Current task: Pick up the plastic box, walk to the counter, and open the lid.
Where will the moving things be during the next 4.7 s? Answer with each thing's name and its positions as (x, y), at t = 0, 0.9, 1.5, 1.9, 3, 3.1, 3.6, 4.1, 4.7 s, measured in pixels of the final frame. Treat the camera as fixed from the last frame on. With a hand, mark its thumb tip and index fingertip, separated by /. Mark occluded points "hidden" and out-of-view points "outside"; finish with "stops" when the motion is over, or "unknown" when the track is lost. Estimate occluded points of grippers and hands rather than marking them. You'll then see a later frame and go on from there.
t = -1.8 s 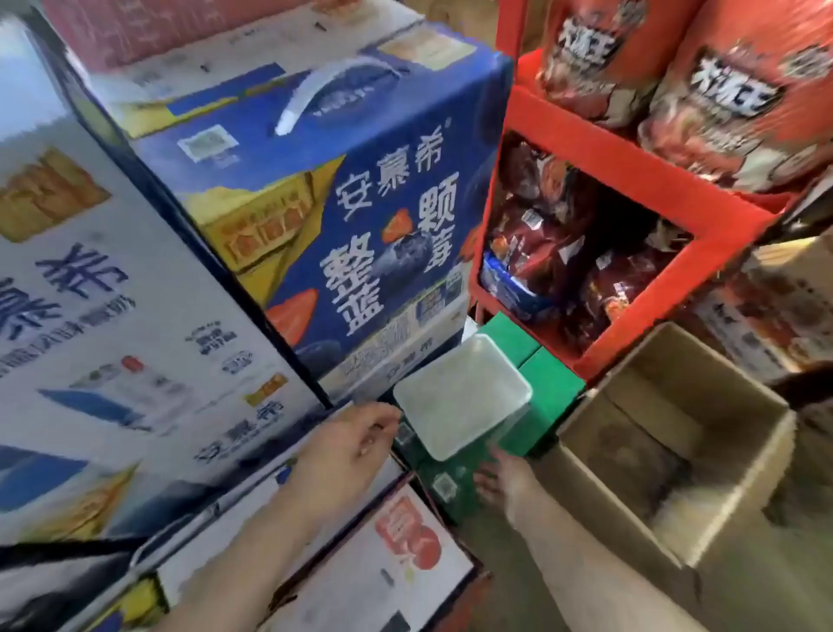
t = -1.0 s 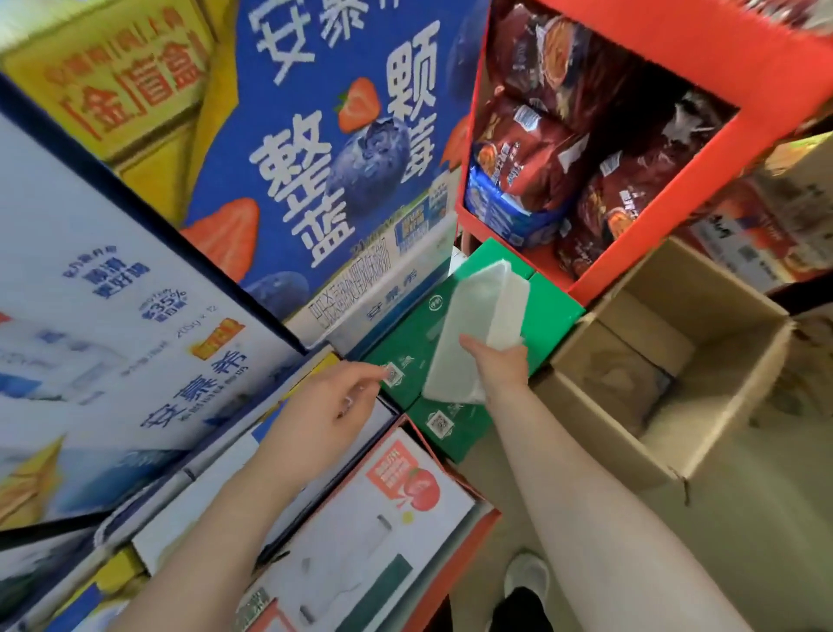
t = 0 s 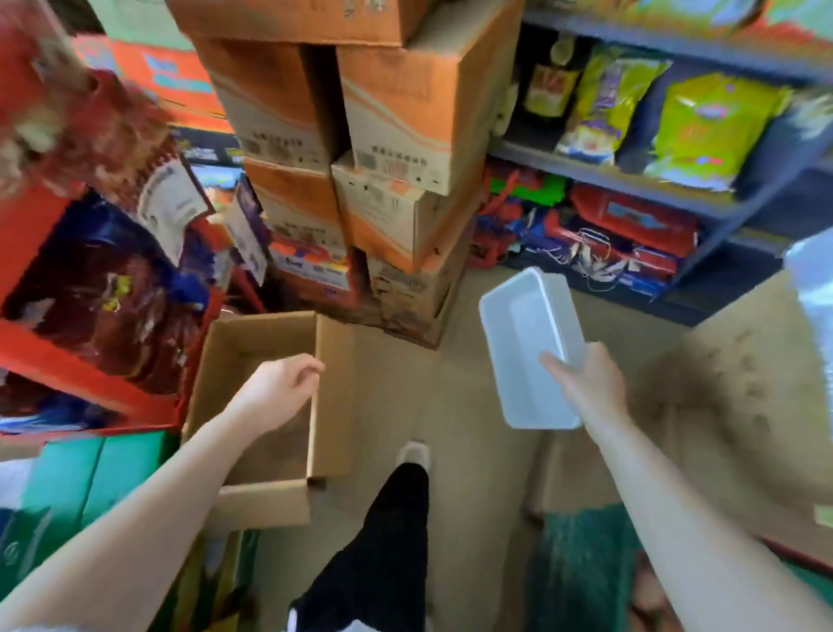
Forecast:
white plastic box: (534, 349) (689, 203) outside outside outside outside outside hidden hidden
clear plastic lid: (523, 351) (680, 204) outside outside outside outside outside outside hidden
left hand: (317, 373)/(327, 369) (575, 134)/(578, 139) (756, 114)/(757, 122) outside outside outside outside unknown
right hand: (542, 354)/(567, 356) (692, 207)/(711, 224) outside outside outside outside outside unknown

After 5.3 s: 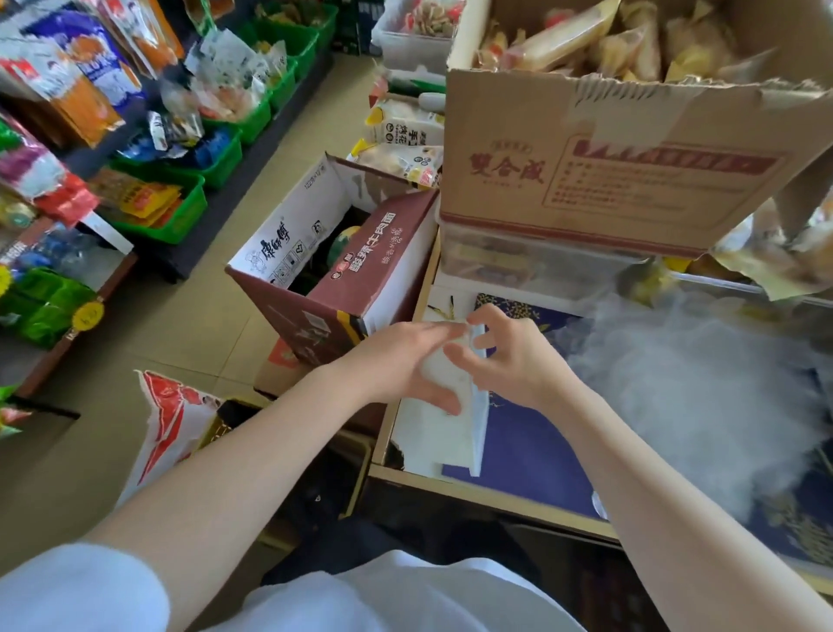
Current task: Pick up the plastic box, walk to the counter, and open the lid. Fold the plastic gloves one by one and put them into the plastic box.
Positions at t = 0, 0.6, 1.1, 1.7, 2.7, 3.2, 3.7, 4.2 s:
white plastic box: (449, 397) (420, 354) (455, 361) (488, 387) (480, 381) stops
clear plastic lid: (476, 404) (549, 381) (542, 305) (529, 330) (552, 327) stops
clear plastic glove: hidden hidden hidden hidden (697, 406) (782, 404) (757, 404) (725, 421)
left hand: (463, 404)/(473, 318) (391, 354)/(406, 301) (394, 322)/(414, 288) (438, 343)/(446, 322) (650, 386)/(653, 366) (748, 358)/(743, 356) (656, 391)/(666, 364) (679, 383)/(690, 391)
right hand: (445, 344)/(464, 317) (618, 343)/(586, 349) (588, 325)/(579, 312) (577, 348)/(571, 344) (724, 431)/(721, 433) (820, 402)/outside (789, 381)/(797, 386) (760, 417)/(767, 398)

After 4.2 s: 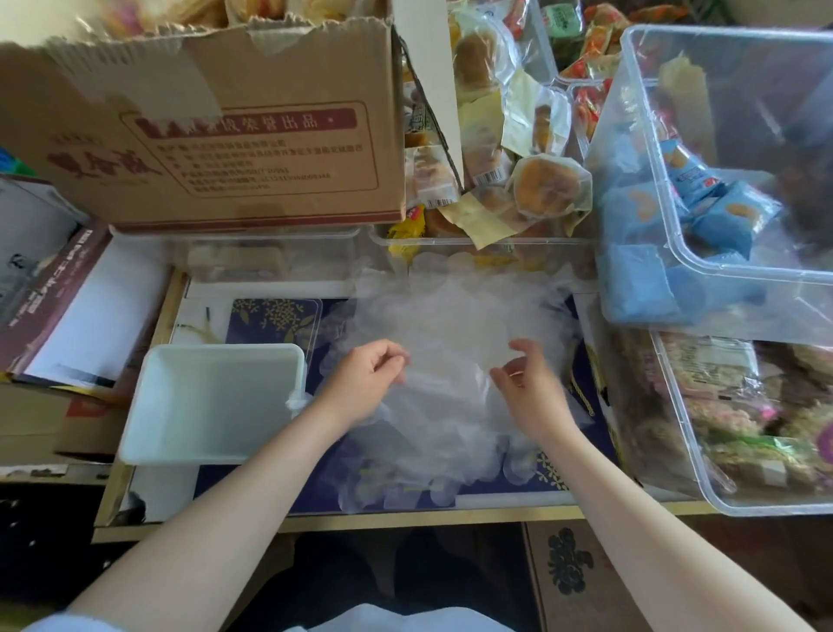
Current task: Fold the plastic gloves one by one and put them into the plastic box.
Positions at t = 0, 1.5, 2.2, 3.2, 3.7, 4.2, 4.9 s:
clear plastic glove: (445, 384) (456, 378) (476, 378) (462, 363) (459, 339) (422, 337) (376, 393)
left hand: (400, 356)/(411, 362) (392, 352)/(397, 358) (451, 316)/(455, 321) (392, 318)/(421, 315) (379, 311)/(405, 312) (307, 293)/(324, 297) (359, 271)/(393, 269)
right hand: (491, 368)/(503, 345) (537, 296)/(541, 323) (517, 283)/(488, 257) (526, 320)/(510, 319) (517, 270)/(537, 237) (571, 217)/(556, 241) (456, 248)/(457, 276)

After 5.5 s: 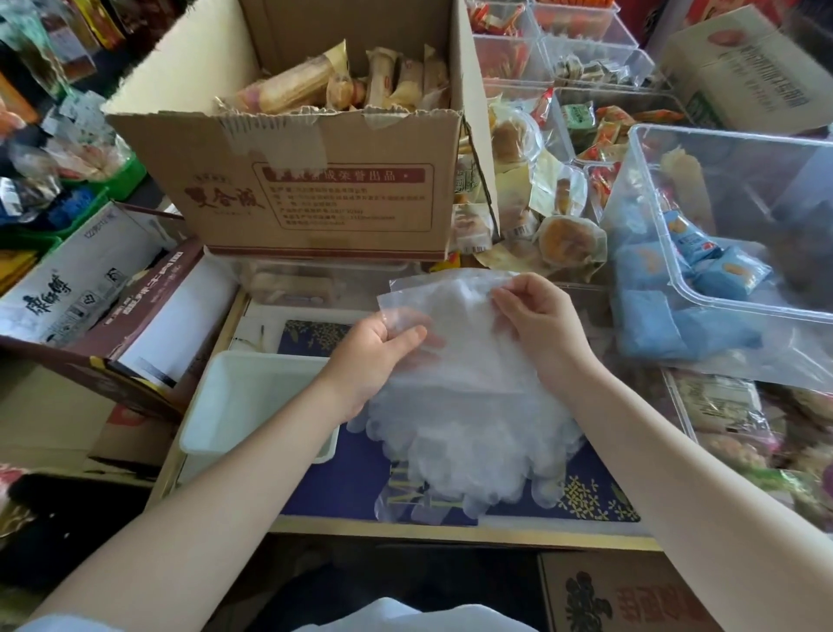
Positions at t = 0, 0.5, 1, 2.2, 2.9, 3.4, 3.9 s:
clear plastic glove: (453, 352) (465, 345) (474, 362) (386, 429) (419, 393) (362, 334) (394, 346)
clear plastic glove: hidden hidden hidden (476, 393) (474, 360) (499, 338) (456, 364)
left hand: (422, 323)/(435, 321) (416, 303)/(428, 319) (427, 334)/(438, 343) (393, 366)/(395, 376) (412, 333)/(416, 342) (311, 288)/(317, 309) (390, 304)/(399, 317)
right hand: (500, 293)/(499, 300) (504, 295)/(505, 299) (513, 299)/(509, 310) (499, 381)/(498, 382) (500, 320)/(509, 317) (555, 312)/(543, 331) (462, 325)/(447, 352)

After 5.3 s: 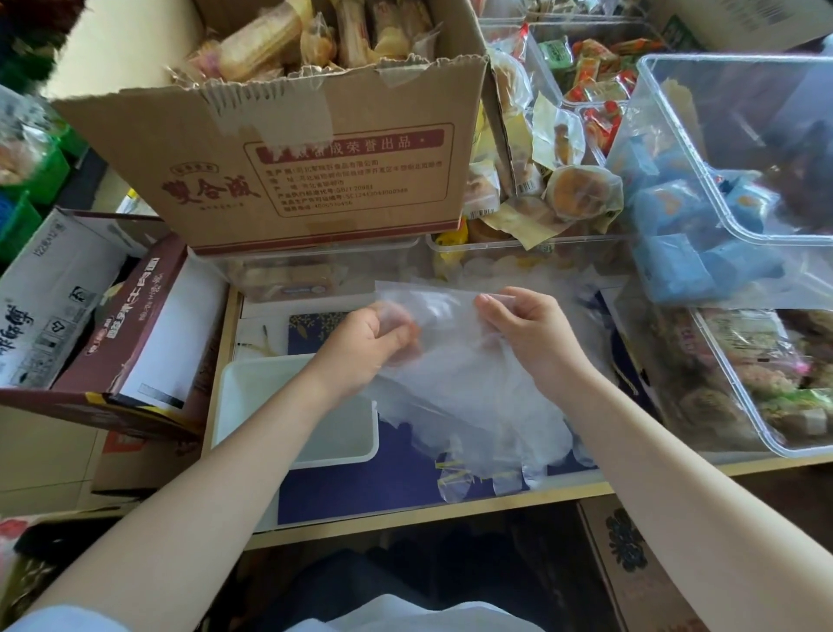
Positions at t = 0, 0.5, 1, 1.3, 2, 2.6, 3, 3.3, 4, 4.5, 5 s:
clear plastic glove: (449, 365) (459, 389) (465, 391) (482, 429) (437, 428) (425, 397) (472, 381) (528, 388) (443, 338) (438, 330) (446, 341)
clear plastic glove: (458, 367) (467, 392) (474, 394) (492, 431) (446, 431) (432, 400) (479, 384) (535, 391) (451, 341) (443, 335) (450, 344)
clear plastic glove: hidden hidden hidden hidden hidden (513, 364) (512, 306) (541, 292) (549, 304) (467, 324) (459, 334)
left hand: (424, 327)/(421, 331) (442, 347)/(450, 331) (411, 363)/(395, 380) (435, 374)/(432, 364) (400, 363)/(401, 372) (400, 345)/(413, 340) (455, 327)/(465, 339) (498, 319)/(512, 326) (378, 278)/(391, 284) (419, 279)/(431, 281) (443, 299)/(447, 281)
right hand: (473, 299)/(479, 322) (436, 329)/(456, 337) (498, 297)/(506, 314) (466, 327)/(466, 334) (492, 371)/(494, 371) (508, 349)/(509, 347) (540, 269)/(543, 277) (559, 242)/(572, 249) (615, 229)/(620, 248) (452, 276)/(459, 294) (459, 300)/(434, 285)

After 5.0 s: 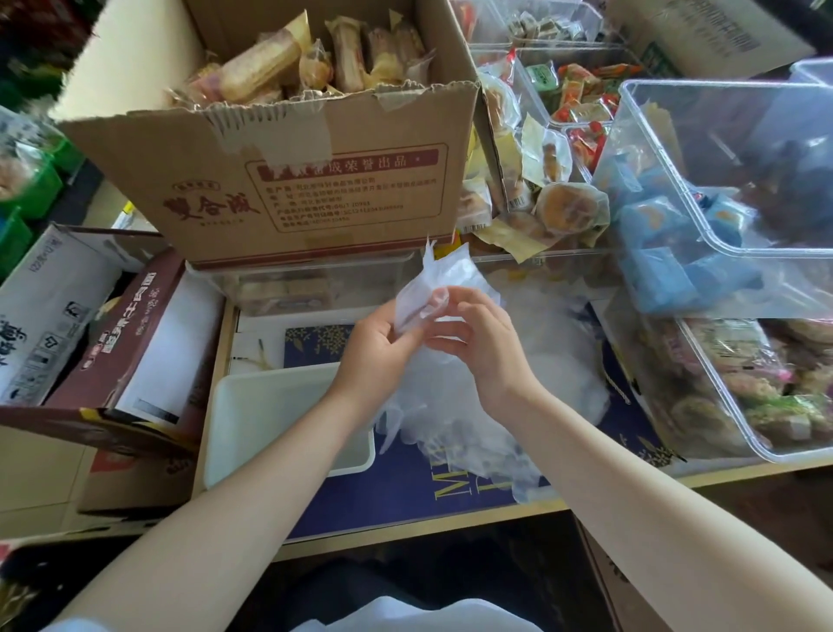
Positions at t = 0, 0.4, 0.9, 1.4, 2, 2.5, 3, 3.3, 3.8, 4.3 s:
clear plastic glove: (442, 352) (450, 349) (464, 369) (476, 351) (487, 353) (456, 370) (418, 404) (413, 413) (455, 420) (475, 429)
clear plastic glove: (446, 354) (455, 351) (470, 371) (480, 354) (493, 356) (462, 373) (422, 406) (418, 415) (460, 422) (479, 432)
clear plastic glove: (456, 345) (463, 345) (476, 365) (484, 348) (496, 350) (466, 367) (427, 400) (421, 409) (462, 417) (483, 426)
left hand: (439, 311)/(443, 294) (420, 306)/(434, 306) (414, 278)/(432, 303) (423, 337)/(422, 338) (408, 415)/(405, 418) (423, 322)/(430, 340) (388, 351)/(390, 364) (408, 361)/(393, 375) (448, 374)/(448, 383) (469, 386)/(472, 386)
right hand: (455, 312)/(430, 298) (467, 300)/(496, 267) (479, 347)/(474, 331) (506, 341)/(500, 314) (526, 322)/(519, 331) (487, 377)/(492, 371) (517, 398)/(519, 390) (505, 374)/(521, 347) (508, 353)/(509, 360) (508, 360)/(538, 313)

